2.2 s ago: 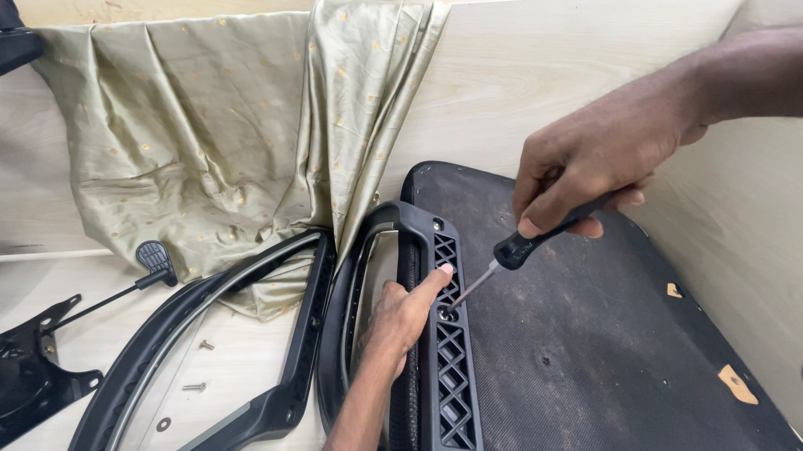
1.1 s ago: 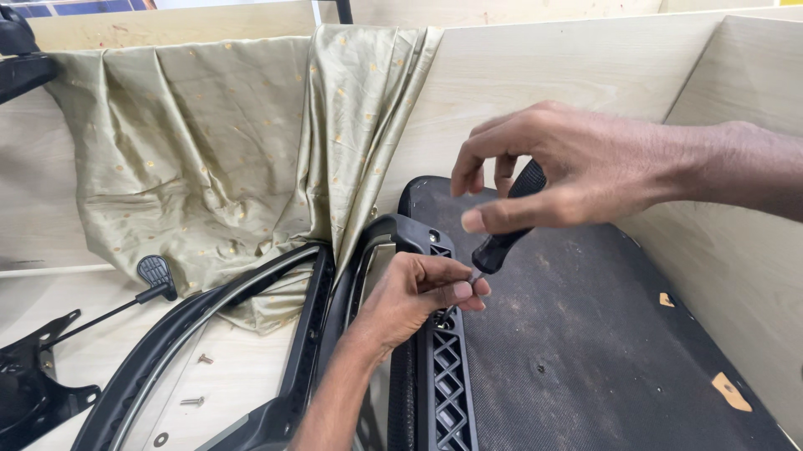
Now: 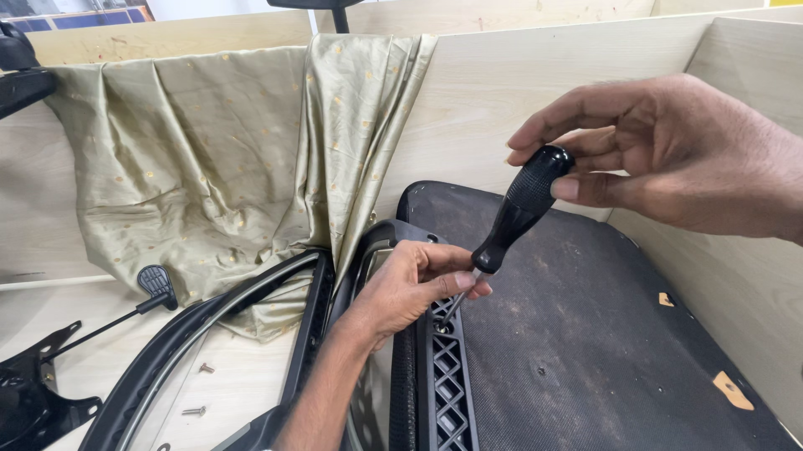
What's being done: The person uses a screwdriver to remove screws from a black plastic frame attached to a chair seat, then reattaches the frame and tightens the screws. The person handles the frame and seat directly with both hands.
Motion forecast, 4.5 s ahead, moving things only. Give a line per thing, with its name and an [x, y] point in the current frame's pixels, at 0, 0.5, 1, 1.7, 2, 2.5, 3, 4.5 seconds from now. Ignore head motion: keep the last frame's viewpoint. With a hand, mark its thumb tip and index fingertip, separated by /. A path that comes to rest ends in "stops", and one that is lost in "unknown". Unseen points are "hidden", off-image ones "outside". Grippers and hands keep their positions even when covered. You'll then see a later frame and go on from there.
black-handled screwdriver: [497, 244] [496, 244] [496, 246] [501, 247] [499, 245] [504, 251] [498, 243] [523, 253]
left hand: [478, 279]/[483, 269] [480, 294]/[473, 279] [486, 307]/[469, 283] [483, 306]/[467, 284] [480, 292]/[480, 275] [485, 306]/[470, 284] [480, 293]/[480, 278] [446, 348]/[453, 310]
right hand: [561, 194]/[522, 153] [539, 178]/[557, 162] [538, 184]/[544, 172] [537, 199]/[549, 173] [548, 204]/[560, 133] [518, 218]/[544, 183] [535, 216]/[543, 150] [543, 215]/[577, 175]

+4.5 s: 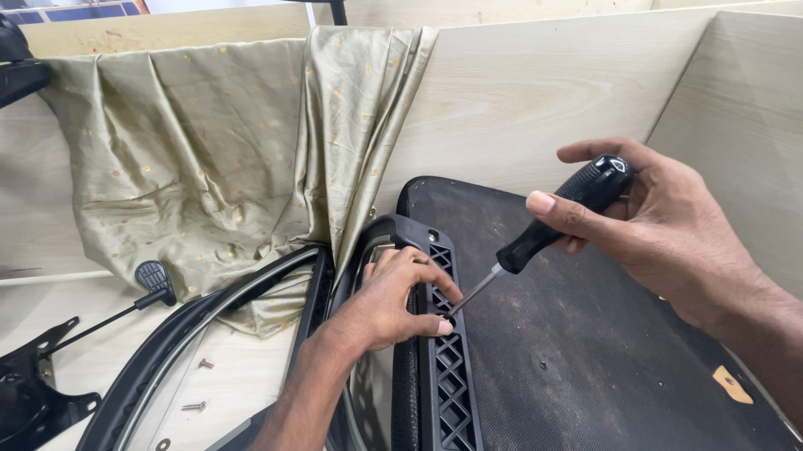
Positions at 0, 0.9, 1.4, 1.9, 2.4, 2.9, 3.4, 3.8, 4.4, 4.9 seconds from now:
black-handled screwdriver: [524, 247] [589, 275] [563, 354] [464, 295] [454, 301] [451, 300] [457, 296] [451, 296] [538, 367] [539, 368]
left hand: [447, 342]/[454, 305] [457, 329]/[440, 319] [476, 326]/[432, 301] [467, 339]/[431, 300] [466, 344]/[431, 296] [464, 342]/[428, 294] [462, 341]/[431, 298] [461, 339]/[430, 291] [439, 329]/[432, 301] [440, 337]/[432, 312]
right hand: [545, 208]/[579, 167] [594, 202]/[595, 205] [479, 303]/[497, 315] [447, 318]/[469, 330] [453, 323]/[467, 329] [448, 324]/[463, 328] [442, 317]/[461, 329] [442, 320]/[454, 318] [454, 327]/[469, 287] [449, 330]/[469, 285]

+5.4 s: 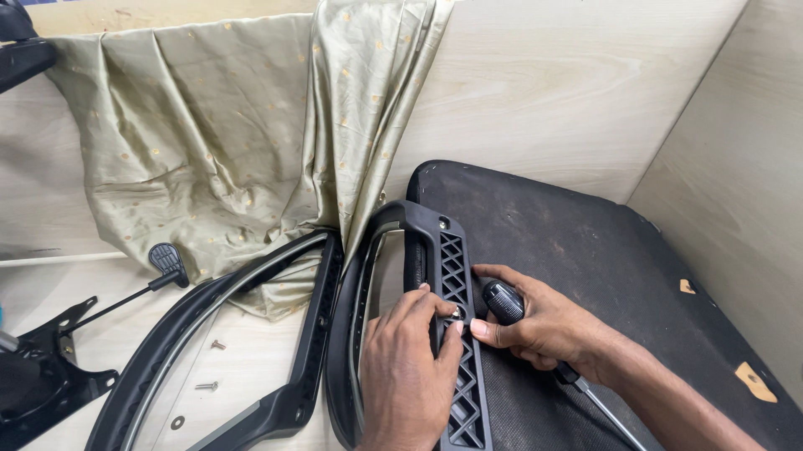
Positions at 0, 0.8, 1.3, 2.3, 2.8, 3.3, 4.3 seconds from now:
left hand: [458, 327]/[447, 307] [457, 327]/[450, 300] [460, 327]/[452, 297] [457, 323]/[451, 304] [462, 309]/[449, 289] [460, 312]/[449, 306] [469, 310]/[460, 295]

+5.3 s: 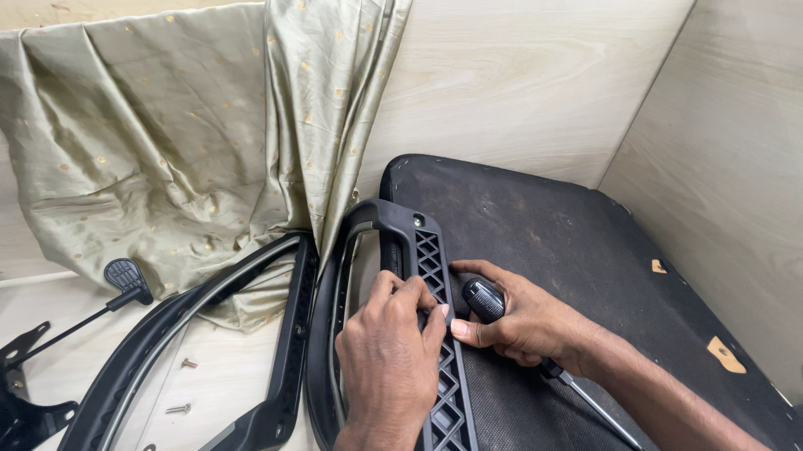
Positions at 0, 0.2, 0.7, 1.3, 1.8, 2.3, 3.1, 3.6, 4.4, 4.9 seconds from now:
black-handled screwdriver: [542, 361] [543, 360] [544, 362] [546, 361] [547, 364] [546, 365] [546, 364] [551, 358] [558, 364] [556, 367]
silver screw: hidden [434, 307] [433, 307] [326, 325] [265, 335] [240, 357] [203, 392] [214, 395] stops
left hand: [441, 314]/[428, 309] [446, 309]/[429, 299] [444, 311]/[429, 306] [432, 282]/[416, 295] [254, 335]/[254, 339] [214, 383]/[203, 388] [199, 375]/[186, 379] [398, 242]/[385, 282] [430, 213]/[407, 240] [423, 207]/[399, 241]
right hand: [448, 329]/[464, 272] [448, 325]/[466, 271] [448, 326]/[468, 273] [448, 328]/[466, 272] [449, 330]/[464, 275] [446, 329]/[462, 274] [447, 328]/[462, 272] [453, 330]/[472, 266] [467, 334]/[474, 274] [464, 337]/[478, 282]

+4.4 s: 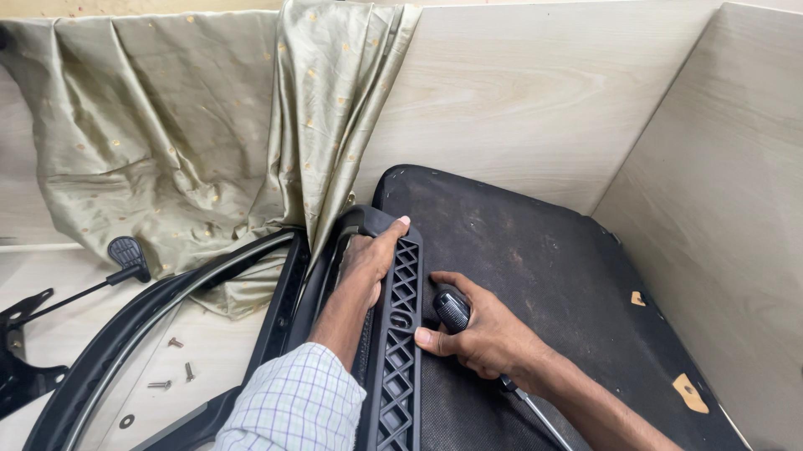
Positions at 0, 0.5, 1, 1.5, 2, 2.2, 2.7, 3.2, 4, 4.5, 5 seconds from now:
black-handled screwdriver: [501, 377] [499, 380] [501, 305] [474, 168] [456, 162] [455, 162] [452, 165] [458, 164] [439, 155] [458, 161] [431, 162]
left hand: [404, 222]/[384, 245] [399, 216]/[377, 245] [386, 210]/[375, 242] [381, 209]/[370, 240] [382, 210]/[368, 239] [383, 212]/[367, 240] [385, 211]/[371, 240] [384, 210]/[366, 240] stops
right hand: [416, 339]/[438, 284] [414, 341]/[441, 292] [453, 243]/[455, 249] [498, 106]/[504, 100] [490, 101]/[498, 89] [488, 98]/[498, 87] [468, 102]/[491, 92] [467, 127]/[494, 145] [446, 156]/[447, 149] [454, 135]/[479, 165] [444, 164]/[444, 155]

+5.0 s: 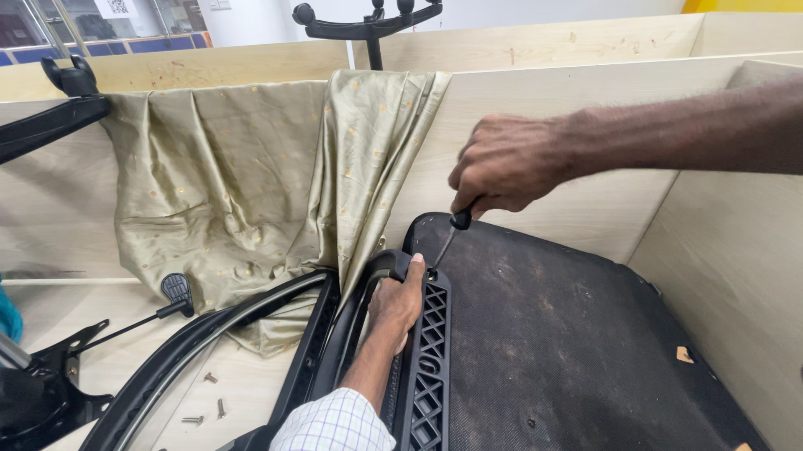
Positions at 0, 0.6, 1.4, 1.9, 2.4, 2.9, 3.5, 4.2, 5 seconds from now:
black-handled screwdriver: [463, 214] [482, 219] [476, 215] [484, 209] [475, 205] [468, 203] [478, 204] stops
right hand: [476, 217]/[475, 209] [487, 196]/[494, 214] [489, 207]/[520, 187] [484, 205]/[514, 207] [493, 207]/[476, 203] [482, 203]/[462, 166] [490, 169]/[486, 152] [487, 158]/[491, 144] [502, 145]/[503, 145]

